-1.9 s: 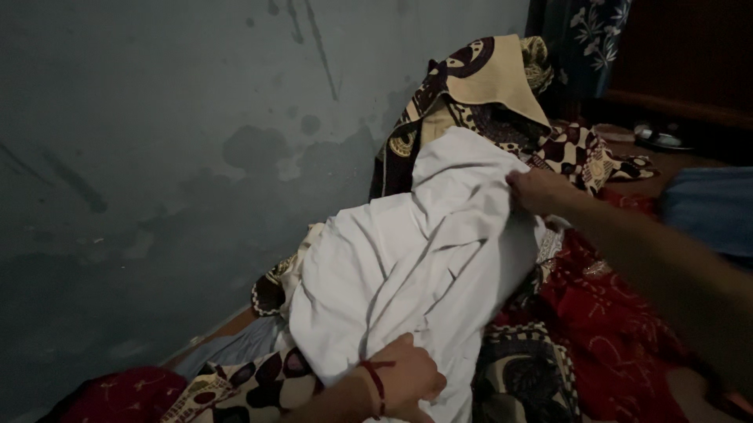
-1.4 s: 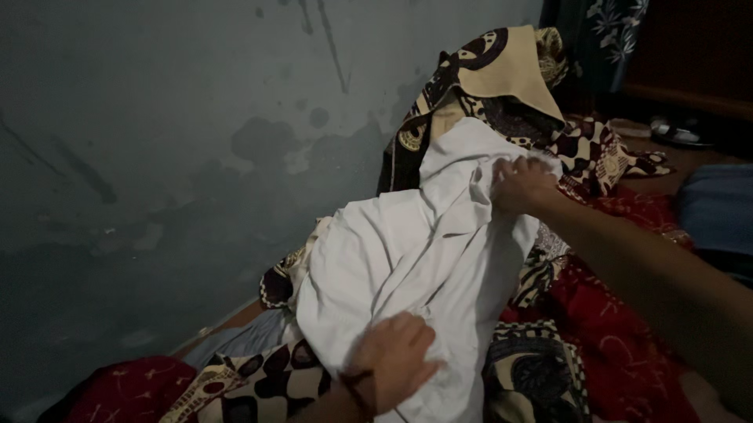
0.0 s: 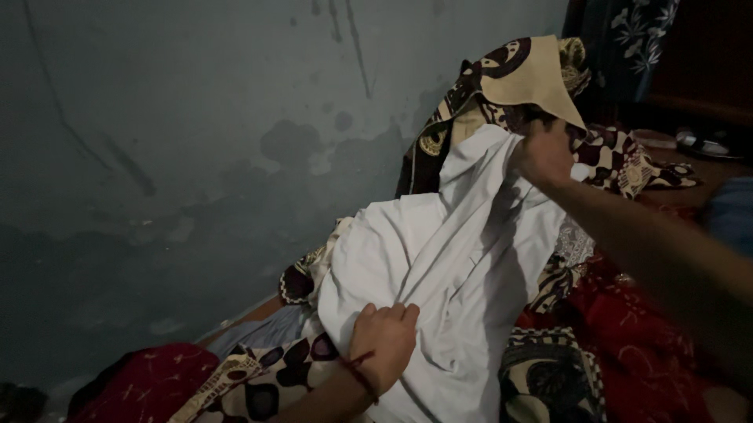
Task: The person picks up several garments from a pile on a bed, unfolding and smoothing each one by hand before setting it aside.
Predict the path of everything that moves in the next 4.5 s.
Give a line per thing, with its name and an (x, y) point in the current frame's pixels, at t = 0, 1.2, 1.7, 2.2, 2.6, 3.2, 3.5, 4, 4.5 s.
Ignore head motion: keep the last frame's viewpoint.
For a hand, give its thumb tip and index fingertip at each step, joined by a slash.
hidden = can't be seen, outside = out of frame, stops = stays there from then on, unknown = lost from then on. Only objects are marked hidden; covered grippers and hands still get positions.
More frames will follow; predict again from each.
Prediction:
left hand: (412, 332)/(410, 319) (449, 309)/(452, 291) (459, 305)/(445, 274) (448, 290)/(437, 298) (420, 294)/(412, 285) (429, 243)/(427, 233) (424, 226)/(421, 220) (411, 237)/(406, 235) (392, 248)/(390, 242)
right hand: (518, 145)/(531, 125) (529, 183)/(568, 168) (567, 201)/(566, 159) (523, 202)/(520, 196) (546, 174)/(540, 170) (548, 244)/(525, 220) (502, 263)/(482, 225) (509, 253)/(509, 239) (513, 257)/(512, 242)

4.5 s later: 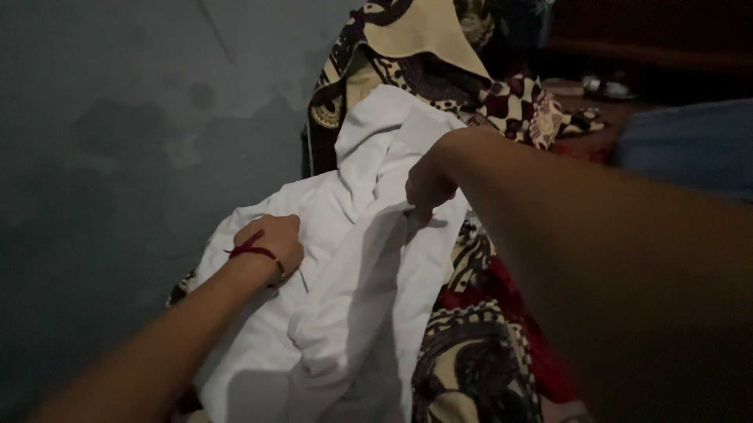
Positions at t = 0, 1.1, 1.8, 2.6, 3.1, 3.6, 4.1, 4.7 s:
white shirt: (351, 249) (334, 247) (344, 264) (344, 258) (350, 253) (354, 256) (369, 247) (365, 255)
left hand: (287, 242)/(287, 235) (278, 268)/(281, 259) (293, 263)/(293, 258) (227, 229)/(214, 214) (243, 265)/(230, 263) (279, 235)/(286, 237) (273, 280)/(254, 273) (287, 259)/(282, 274)
right hand: (425, 225)/(426, 207) (398, 208)/(391, 191) (379, 237)/(353, 205) (375, 219)/(336, 183) (326, 226)/(297, 196) (294, 239)/(277, 230) (300, 235)/(305, 229) (309, 223)/(306, 218)

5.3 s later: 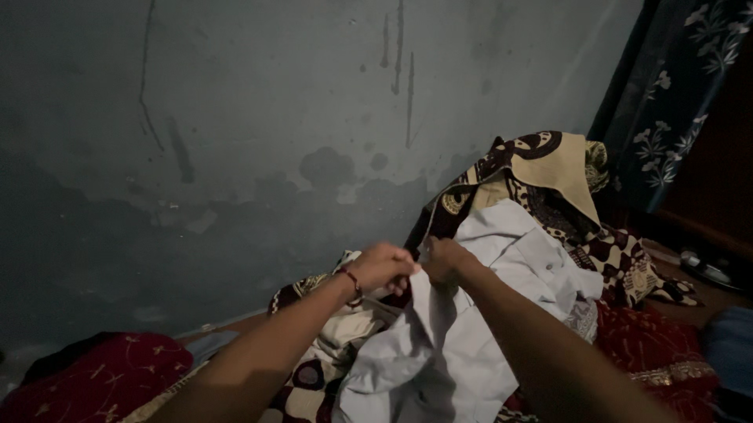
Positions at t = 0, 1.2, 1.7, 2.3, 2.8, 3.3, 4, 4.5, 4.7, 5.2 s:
white shirt: (461, 320) (447, 314) (441, 303) (439, 318) (441, 322) (439, 324) (444, 320) (448, 328) (451, 327) (457, 325)
left hand: (415, 267)/(412, 278) (395, 252)/(389, 265) (372, 187)/(378, 200) (343, 266)/(335, 273) (318, 267)/(316, 271) (325, 255)/(327, 256) (362, 281)/(373, 261) (369, 335)/(391, 317) (373, 343)/(396, 327) (382, 317)/(387, 312)
right hand: (418, 261)/(421, 248) (447, 255)/(450, 245) (467, 260)/(477, 255) (454, 264)/(458, 252) (423, 252)/(425, 233) (390, 256)/(384, 235) (440, 287)/(418, 260) (472, 273)/(457, 255) (480, 262)/(453, 232) (467, 242)/(479, 217)

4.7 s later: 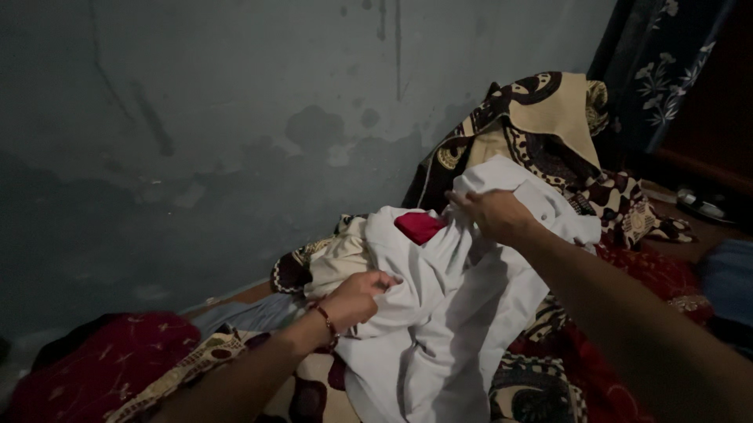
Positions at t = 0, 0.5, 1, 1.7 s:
left hand: (375, 309)/(397, 292) (382, 283)/(387, 278) (376, 316)/(372, 305) (363, 329)/(369, 308)
right hand: (480, 221)/(451, 192) (466, 200)/(477, 174) (484, 190)/(486, 197) (560, 168)/(586, 174)

